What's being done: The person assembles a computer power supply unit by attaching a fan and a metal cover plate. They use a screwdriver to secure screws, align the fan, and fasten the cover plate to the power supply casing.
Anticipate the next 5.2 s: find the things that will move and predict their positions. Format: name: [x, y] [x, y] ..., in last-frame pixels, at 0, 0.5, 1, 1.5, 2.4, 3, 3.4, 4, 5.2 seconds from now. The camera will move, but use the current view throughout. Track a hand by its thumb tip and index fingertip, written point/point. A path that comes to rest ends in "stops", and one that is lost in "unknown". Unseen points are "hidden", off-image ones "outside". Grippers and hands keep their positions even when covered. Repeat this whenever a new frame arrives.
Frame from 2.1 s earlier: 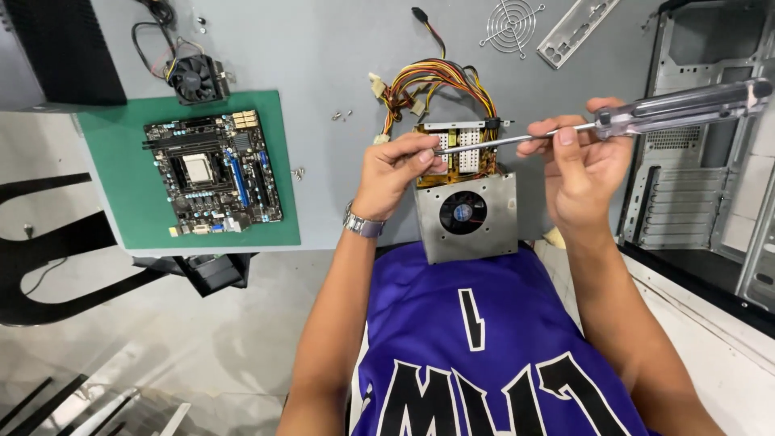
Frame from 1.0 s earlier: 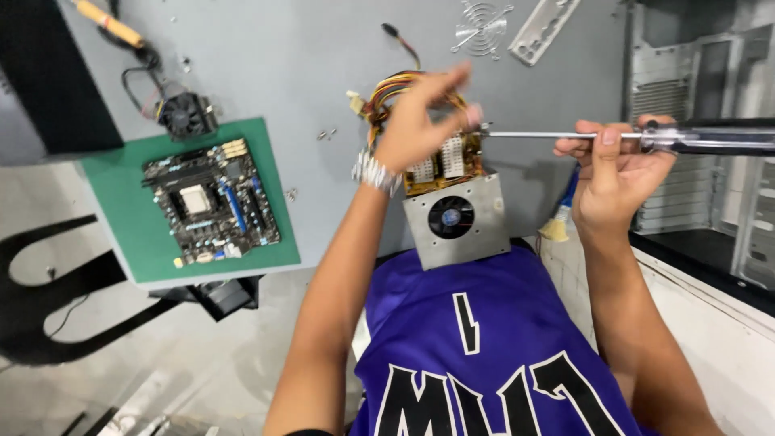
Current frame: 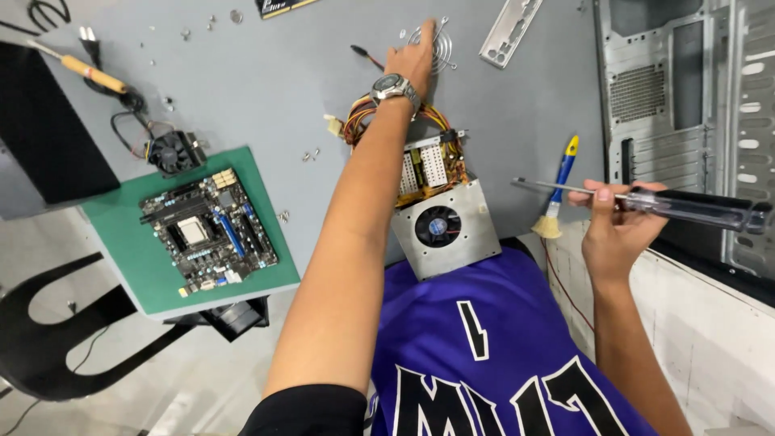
long screwdriver with clear and black handle: [636, 200] [629, 196] [624, 181] [610, 176] [568, 207] [487, 233] [472, 234] [428, 249] [383, 229]
round wire fan grille: [432, 47] [432, 71] [424, 112] [439, 226] [432, 226] [431, 226] [430, 227] [428, 227] [402, 267]
grey metal power supply cover with fan: [444, 231] [444, 231] [444, 231] [444, 231] [440, 229] [440, 228] [440, 229] [438, 230] [406, 280]
small silver screw: [516, 180] [510, 177] [507, 161] [490, 163] [445, 200] [399, 232] [393, 232] [381, 235] hidden
left hand: [407, 70]/[431, 23] [434, 96]/[419, 40] [415, 131]/[407, 117] [457, 233]/[438, 211] [430, 245]/[416, 221] [428, 244]/[416, 221] [425, 245]/[414, 221] [425, 244]/[413, 222] [400, 238]/[380, 186]
right hand: [604, 186]/[634, 186] [597, 182]/[625, 185] [600, 168]/[626, 169] [583, 164]/[610, 161] [530, 198]/[557, 192] [454, 234]/[478, 221] [441, 234]/[460, 221] [413, 247]/[423, 235] [417, 226]/[383, 193]

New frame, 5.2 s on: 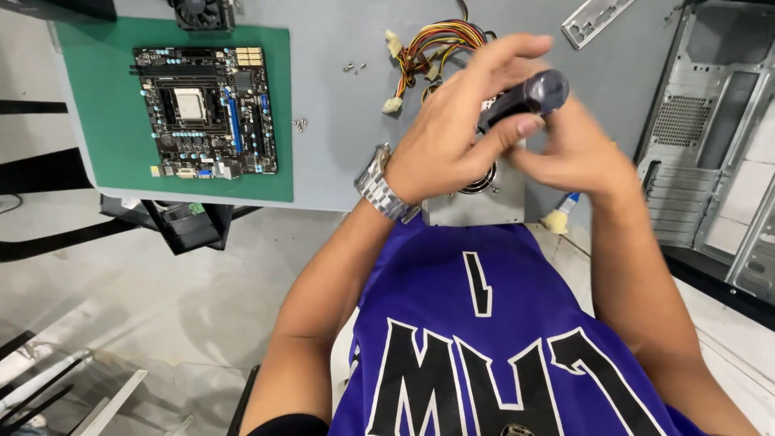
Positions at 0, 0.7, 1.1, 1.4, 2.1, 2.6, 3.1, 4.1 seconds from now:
long screwdriver with clear and black handle: [490, 116] [481, 132] [484, 168] [473, 175] [472, 174] [469, 173] [468, 170] [625, 231]
small silver screw: hidden [446, 153] [447, 156] [448, 156] [449, 157] [450, 158] [452, 157] [444, 170]
left hand: [535, 115]/[540, 44] [454, 176]/[440, 145] [453, 178]/[436, 156] [456, 179]/[436, 159] [458, 180]/[439, 156] [455, 181]/[442, 155] [456, 181]/[443, 152] [366, 67]/[366, 65]
right hand: [510, 136]/[494, 83] [567, 122]/[495, 118] [480, 171]/[530, 156] [478, 196]/[530, 184] [550, 182]/[467, 177] [556, 182]/[447, 176] [547, 189]/[453, 178] [679, 253]/[703, 249]

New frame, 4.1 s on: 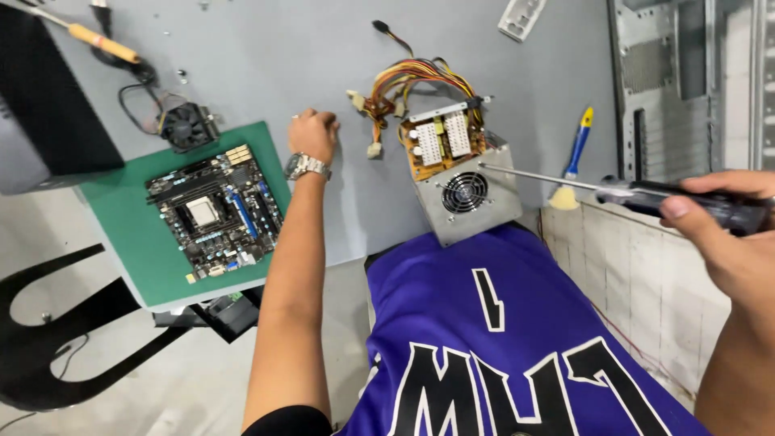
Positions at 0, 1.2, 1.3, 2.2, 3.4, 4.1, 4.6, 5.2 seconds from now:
long screwdriver with clear and black handle: [615, 191] [640, 184] [638, 182] [651, 214] [599, 230] [538, 240] [564, 247] [570, 276]
round wire fan grille: [465, 191] [465, 191] [465, 191] [477, 178] [469, 181] [468, 182] [466, 191] [469, 198]
grey metal power supply cover with fan: [469, 196] [469, 196] [469, 196] [479, 184] [473, 188] [473, 187] [472, 196] [472, 200]
small silver screw: [331, 125] [453, 173] [450, 177] [502, 176] [491, 195] [496, 200] stops
left hand: [335, 122]/[335, 120] [462, 174]/[466, 157] [461, 181]/[466, 166] [498, 205]/[474, 125] [491, 204]/[466, 137] [486, 203]/[466, 139] [478, 202]/[456, 161] [479, 205]/[472, 168]
right hand: [672, 196]/[694, 184] [743, 179]/[727, 168] [744, 172]/[722, 165] [744, 219]/[731, 216] [651, 232]/[671, 240] [580, 295]/[548, 269] [592, 292]/[583, 259] [584, 314]/[590, 281]

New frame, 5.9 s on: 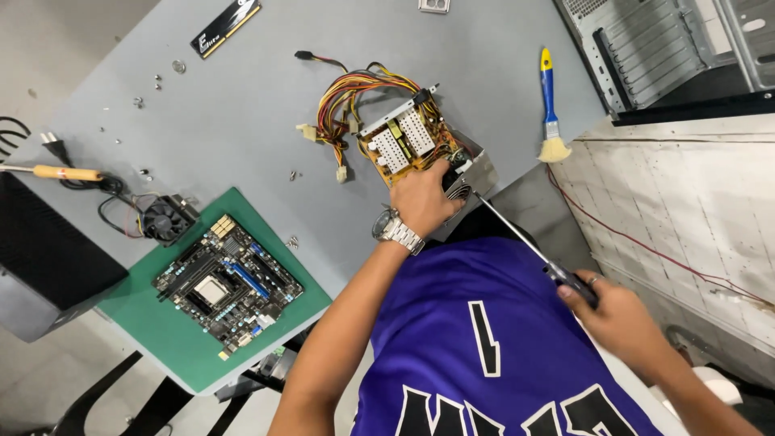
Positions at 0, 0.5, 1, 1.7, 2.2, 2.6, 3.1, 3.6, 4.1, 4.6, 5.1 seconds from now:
long screwdriver with clear and black handle: [553, 271] [562, 261] [573, 236] [564, 244] [561, 246] [566, 255] [562, 254] [564, 261] [568, 232] stops
small silver screw: hidden hidden [283, 182] [288, 176] [332, 177] [440, 180] [433, 187] [440, 192] [454, 168] [444, 164] [446, 168]
left hand: [462, 203]/[443, 173] [458, 202]/[444, 174] [457, 192]/[433, 157] [294, 173]/[295, 173] [340, 180]/[339, 168] [441, 184]/[444, 173] [430, 189]/[438, 178] [439, 193]/[449, 184] [450, 173]/[434, 155] [450, 170]/[440, 158] [453, 173]/[447, 162]
right hand: [563, 290]/[571, 279] [569, 278]/[569, 276] [560, 255]/[592, 242] [562, 260]/[568, 261] [560, 265]/[573, 250] [563, 275]/[578, 251] [571, 285]/[572, 249] [574, 281]/[572, 261] [571, 252]/[578, 230] [564, 251]/[569, 227] [566, 257]/[571, 231]

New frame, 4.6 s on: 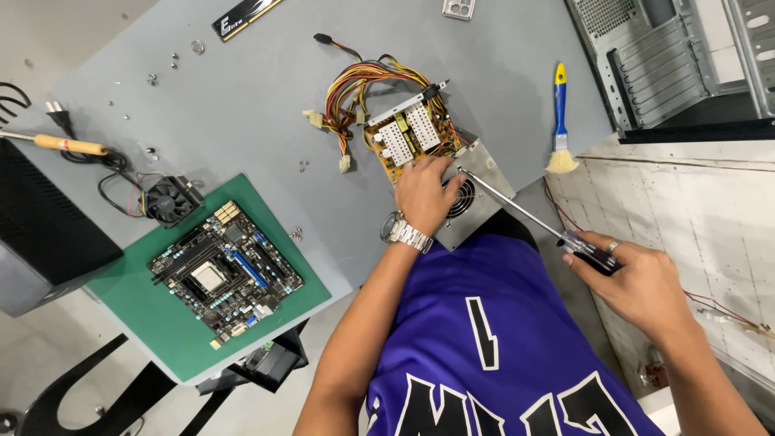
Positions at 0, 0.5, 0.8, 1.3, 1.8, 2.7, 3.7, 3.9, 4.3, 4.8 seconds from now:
long screwdriver with clear and black handle: [568, 241] [570, 245] [570, 247] [575, 253] [595, 256] [596, 254] [587, 250] [586, 250] [587, 241] [578, 108]
round wire fan grille: [457, 196] [461, 199] [463, 199] [469, 200] hidden hidden [479, 200] [477, 200] [477, 195] [473, 184]
grey metal power supply cover with fan: [464, 196] [467, 198] [469, 199] [474, 197] [488, 189] [492, 183] [487, 191] [485, 191] [483, 188] [479, 183]
small silver screw: [460, 168] [462, 172] [463, 174] [467, 177] [482, 184] [482, 190] [496, 194] [487, 190] [486, 183] hidden
left hand: [462, 175]/[452, 163] [464, 178]/[458, 167] [466, 179]/[457, 168] [476, 185]/[464, 173] [487, 190]/[476, 180] [486, 193]/[478, 179] [485, 188]/[478, 176] [484, 189]/[477, 179] [481, 185]/[475, 170] [480, 197]/[461, 159]
right hand: [570, 261]/[575, 238] [572, 267]/[578, 242] [573, 267]/[578, 243] [575, 273]/[590, 248] [608, 270]/[611, 259] [603, 276]/[611, 233] [594, 276]/[594, 235] [579, 294]/[593, 221] [604, 247]/[588, 228] [579, 119]/[574, 106]

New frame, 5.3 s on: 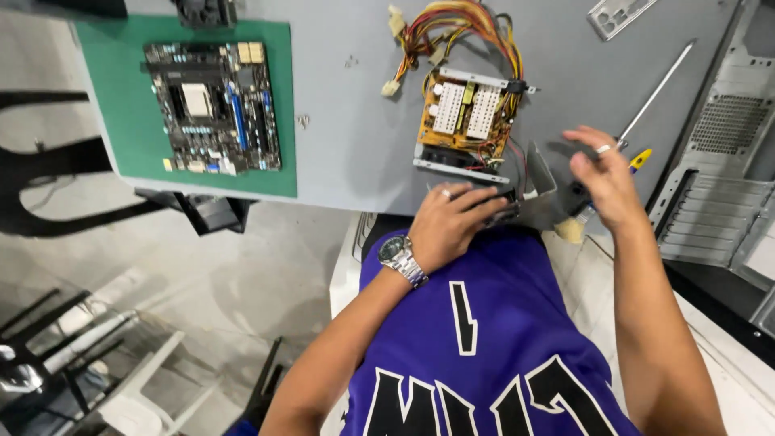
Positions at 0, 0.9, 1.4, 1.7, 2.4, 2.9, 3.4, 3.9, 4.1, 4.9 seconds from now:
round wire fan grille: [500, 211] [523, 193] [578, 139] [568, 164] [515, 135] [505, 123] [494, 122] [486, 128] stops
grey metal power supply cover with fan: [509, 206] [528, 192] [550, 151] [548, 170] [512, 147] [507, 136] [499, 136] [492, 140] stops
open power supply base with circuit board and coloured cables: [466, 114] [466, 114] [485, 108] [498, 121] [441, 136] [441, 136] hidden hidden hidden hidden
left hand: [487, 218]/[506, 201] [424, 104]/[422, 100] [444, 81]/[443, 87] [454, 98]/[444, 96] [413, 38]/[417, 28] [391, 80]/[384, 86] [451, 131]/[432, 118] [450, 131]/[434, 120] [446, 131]/[432, 121] [454, 98]/[440, 71]
right hand: [573, 157]/[566, 136] [563, 198]/[569, 154] [597, 152]/[581, 140] [594, 160]/[584, 152] [559, 155]/[555, 132] [548, 145]/[557, 117] [536, 148]/[554, 115] [528, 152]/[548, 121] [525, 152]/[543, 124] [539, 118]/[568, 75]

